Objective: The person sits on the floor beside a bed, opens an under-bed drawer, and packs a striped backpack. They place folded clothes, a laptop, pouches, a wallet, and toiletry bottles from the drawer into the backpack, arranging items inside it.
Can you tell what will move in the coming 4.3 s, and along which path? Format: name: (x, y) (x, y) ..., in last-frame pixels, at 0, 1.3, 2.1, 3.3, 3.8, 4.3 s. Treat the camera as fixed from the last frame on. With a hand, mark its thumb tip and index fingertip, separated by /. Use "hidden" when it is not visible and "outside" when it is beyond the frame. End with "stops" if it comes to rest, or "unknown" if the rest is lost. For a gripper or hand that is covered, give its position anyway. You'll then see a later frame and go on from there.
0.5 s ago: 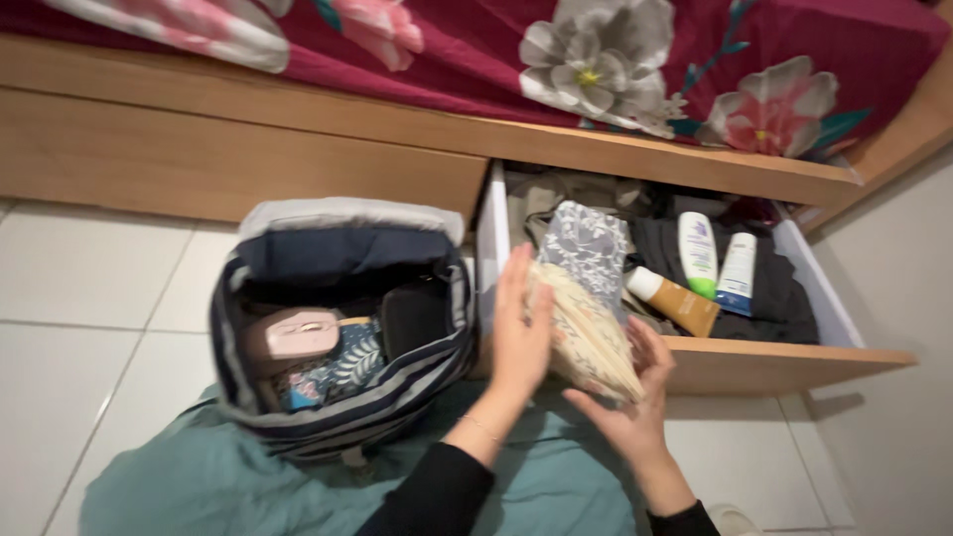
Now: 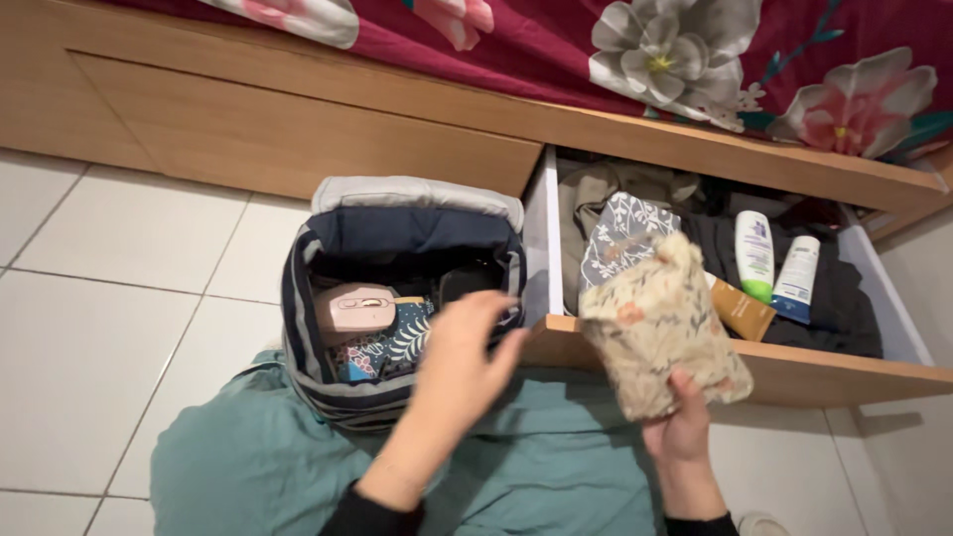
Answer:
cream floral pouch: (663, 331) (390, 345) (375, 388) (403, 357) stops
brown tube with white cap: (737, 308) (737, 308) (737, 308) (714, 299) (542, 240) (376, 285)
navy and grey striped backpack: (405, 302) (373, 323) (388, 322) (431, 300) (406, 307) (425, 304)
left hand: (524, 338)/(510, 300) (436, 492)/(442, 477) (417, 484)/(390, 470) (668, 376)/(661, 366) (389, 296)/(378, 267) (314, 303)/(318, 264)
right hand: (679, 378)/(677, 334) (398, 369)/(407, 343) (385, 427)/(344, 346) (674, 294)/(689, 265) (505, 253)/(566, 205) (362, 320)/(345, 261)

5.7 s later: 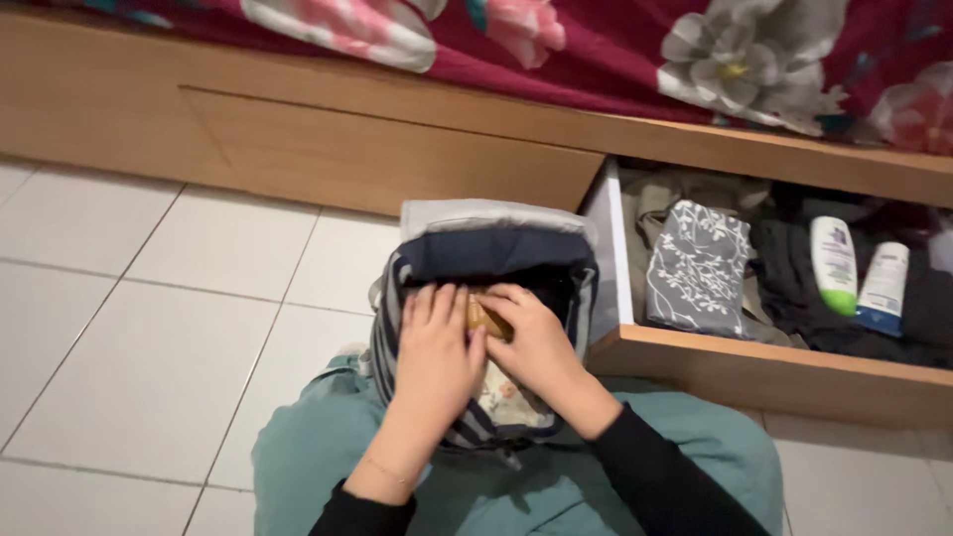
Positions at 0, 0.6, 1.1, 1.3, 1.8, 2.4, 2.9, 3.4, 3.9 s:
brown tube with white cap: (482, 314) (468, 295) stops
white lotion bottle with green cap: (834, 264) (834, 264) (839, 249) (831, 248) (841, 233) (693, 296) (579, 310) (496, 342) (487, 349)
white and blue tube: (882, 287) (882, 287) (902, 263) (892, 263) (880, 257) (626, 313) (527, 434) (532, 482) (513, 476)
left hand: (475, 328)/(461, 288) (755, 368)/(763, 324) (797, 326)/(789, 286) (799, 327)/(799, 284) (813, 325)/(787, 275) (657, 334)/(663, 313) (492, 473)/(511, 404) (480, 494)/(502, 438) (488, 493)/(485, 445)
right hand: (489, 329)/(488, 301) (790, 288)/(800, 281) (811, 282)/(870, 270) (795, 281)/(855, 277) (820, 273)/(843, 272) (721, 398)/(675, 344) (636, 343)/(596, 281) (545, 365)/(504, 302) (529, 348)/(505, 322)

